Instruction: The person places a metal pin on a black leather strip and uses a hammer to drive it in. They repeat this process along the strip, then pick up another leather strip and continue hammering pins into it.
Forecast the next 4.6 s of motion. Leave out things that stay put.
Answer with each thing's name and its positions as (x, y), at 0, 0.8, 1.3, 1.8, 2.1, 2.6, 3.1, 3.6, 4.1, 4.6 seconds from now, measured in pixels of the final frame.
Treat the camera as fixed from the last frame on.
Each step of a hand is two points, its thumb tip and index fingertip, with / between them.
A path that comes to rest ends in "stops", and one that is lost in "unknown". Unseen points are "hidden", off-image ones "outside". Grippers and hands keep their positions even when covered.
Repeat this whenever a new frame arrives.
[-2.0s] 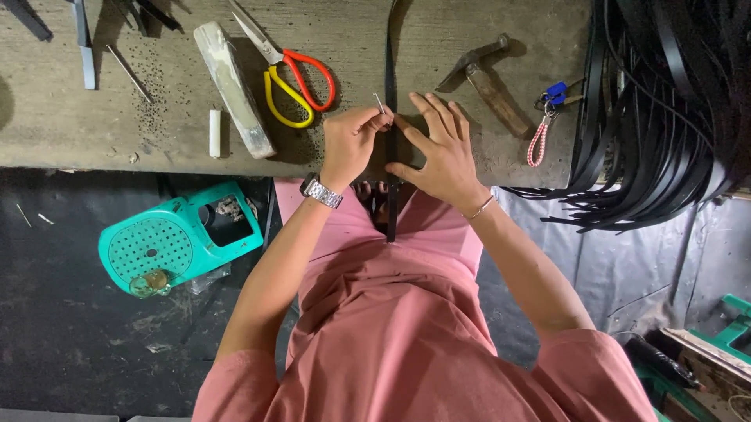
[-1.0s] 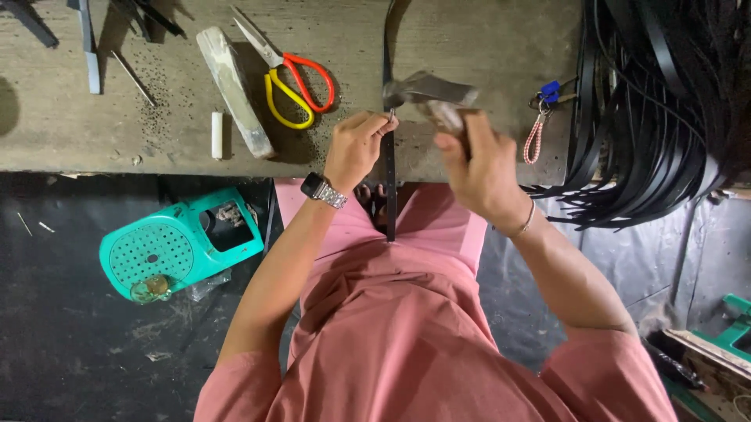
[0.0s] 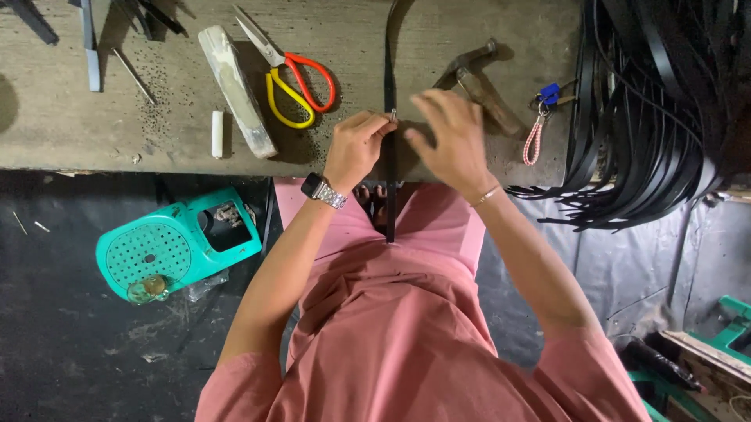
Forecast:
wooden-handled hammer: (480, 90) (480, 90) (480, 90) (479, 94) (457, 120) (430, 132) (479, 90) stops
metal punch pin: (393, 117) (376, 105) (380, 107) (389, 113) (391, 118) (393, 124) (392, 115) (352, 96) (373, 105) (375, 107)
left hand: (391, 123)/(395, 127) (382, 110)/(388, 119) (380, 114)/(389, 122) (383, 126)/(393, 123) (380, 123)/(393, 128) (382, 124)/(392, 131) (389, 122)/(394, 127) (360, 100)/(371, 109) (379, 110)/(383, 118) (380, 112)/(385, 120)
right hand: (412, 132)/(416, 98) (380, 158)/(392, 114) (382, 159)/(394, 114) (474, 103)/(488, 92) (446, 138)/(459, 123) (423, 147)/(438, 125) (463, 107)/(465, 81) (382, 152)/(391, 119) (382, 160)/(392, 125) (383, 160)/(392, 126)

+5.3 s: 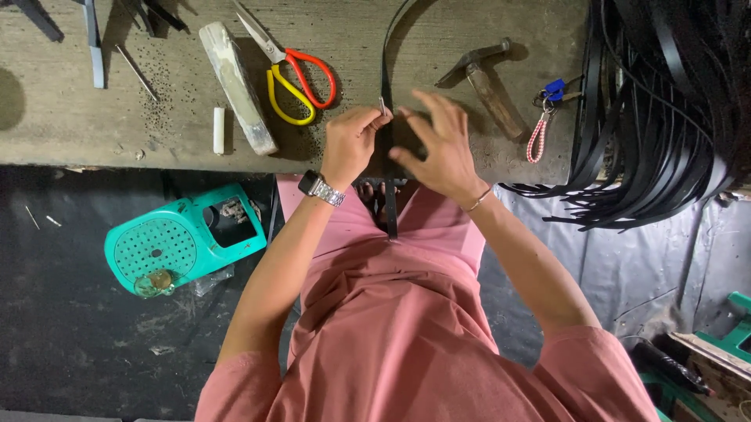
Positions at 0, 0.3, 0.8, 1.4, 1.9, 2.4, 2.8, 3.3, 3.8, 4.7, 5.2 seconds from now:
wooden-handled hammer: (486, 89) (484, 88) (422, 124) (473, 85) (479, 86) (479, 86) (479, 86) (479, 86) (481, 86) (449, 93) (476, 80)
metal punch pin: (383, 108) (388, 115) (390, 118) (391, 115) (388, 115) (367, 102) (371, 101) (375, 103) (386, 111) (384, 109) (383, 103)
right hand: (391, 148)/(407, 109) (476, 100)/(495, 85) (420, 142)/(440, 137) (464, 98)/(485, 80) (385, 146)/(386, 105) (381, 152)/(387, 111) (381, 154)/(389, 112) (381, 154)/(390, 113) (474, 99)/(491, 92) (447, 107)/(465, 122) (391, 130)/(395, 98)

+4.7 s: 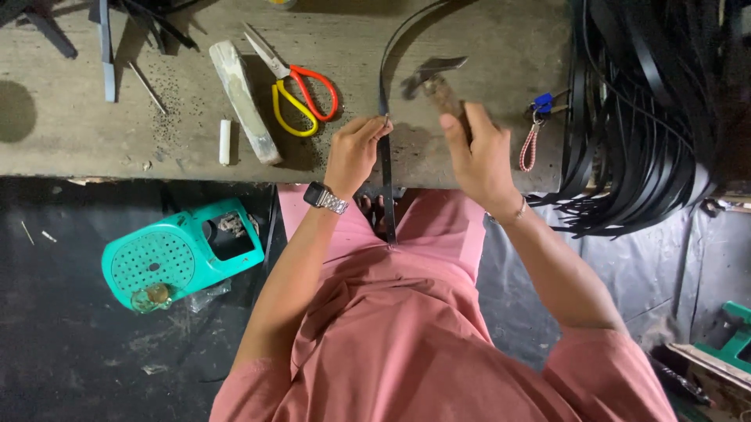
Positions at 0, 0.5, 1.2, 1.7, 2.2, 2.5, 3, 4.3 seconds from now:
wooden-handled hammer: (448, 103) (473, 92) (473, 92) (473, 92) (473, 92) (471, 94) (423, 118) (460, 102)
metal punch pin: (386, 120) (385, 114) (368, 107) (371, 109) (378, 113) (385, 117) (385, 122) (383, 115)
right hand: (446, 116)/(463, 131) (393, 139)/(397, 109) (382, 159)/(391, 125) (383, 159)/(392, 121) (421, 127)/(436, 98) (468, 110)/(485, 99) (423, 136)/(439, 135) (386, 149)/(392, 121)

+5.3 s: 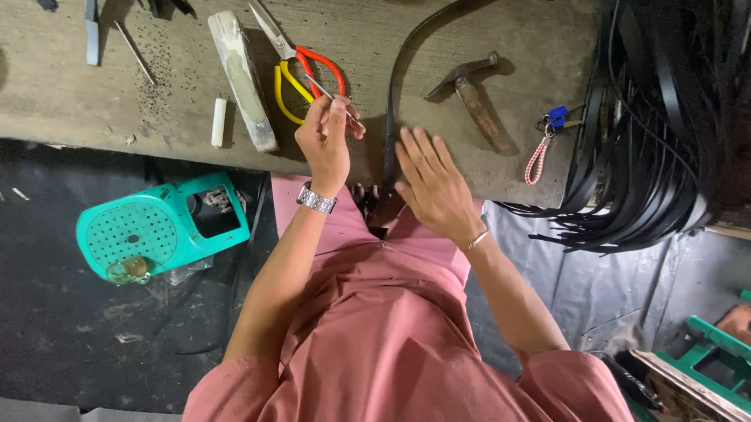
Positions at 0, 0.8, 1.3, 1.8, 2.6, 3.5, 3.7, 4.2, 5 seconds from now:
metal punch pin: (333, 101) (343, 121) (388, 209) (379, 215) (349, 205) (339, 200) (340, 199) (386, 217) (332, 132)
black leather strip: (393, 82) (393, 82) (395, 85) (352, 85) (337, 89) (336, 89) (333, 84) (368, 86) (368, 57)
left hand: (337, 103)/(350, 104) (348, 133)/(360, 146) (386, 215)/(389, 213) (381, 224)/(386, 228) (353, 211)/(363, 217) (346, 203)/(355, 208) (345, 200)/(355, 206) (388, 222)/(389, 230) (362, 156)/(356, 151)
right hand: (395, 184)/(396, 144) (421, 179)/(428, 147) (396, 147)/(391, 108) (348, 161)/(347, 116) (376, 193)/(369, 152) (353, 206)/(347, 172) (375, 247)/(369, 239) (386, 191)/(373, 184) (401, 170)/(391, 157)

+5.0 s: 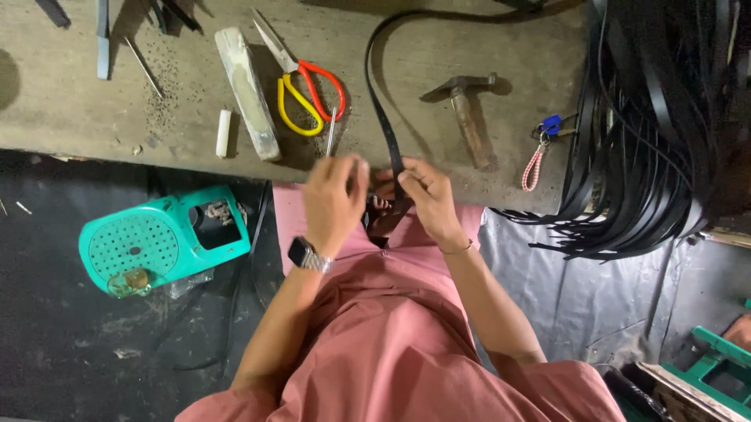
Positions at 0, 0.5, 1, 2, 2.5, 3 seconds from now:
black leather strip: (368, 68) (389, 79) (388, 87) (382, 105) (346, 41) hidden
left hand: (364, 163)/(358, 158) (387, 180)/(395, 174) (397, 187)/(405, 188) (339, 55)/(369, 59) unknown
right hand: (401, 176)/(391, 164) (382, 226)/(374, 210) (396, 222)/(390, 203) (527, 210)/(517, 202) (675, 98)/(643, 118) unknown

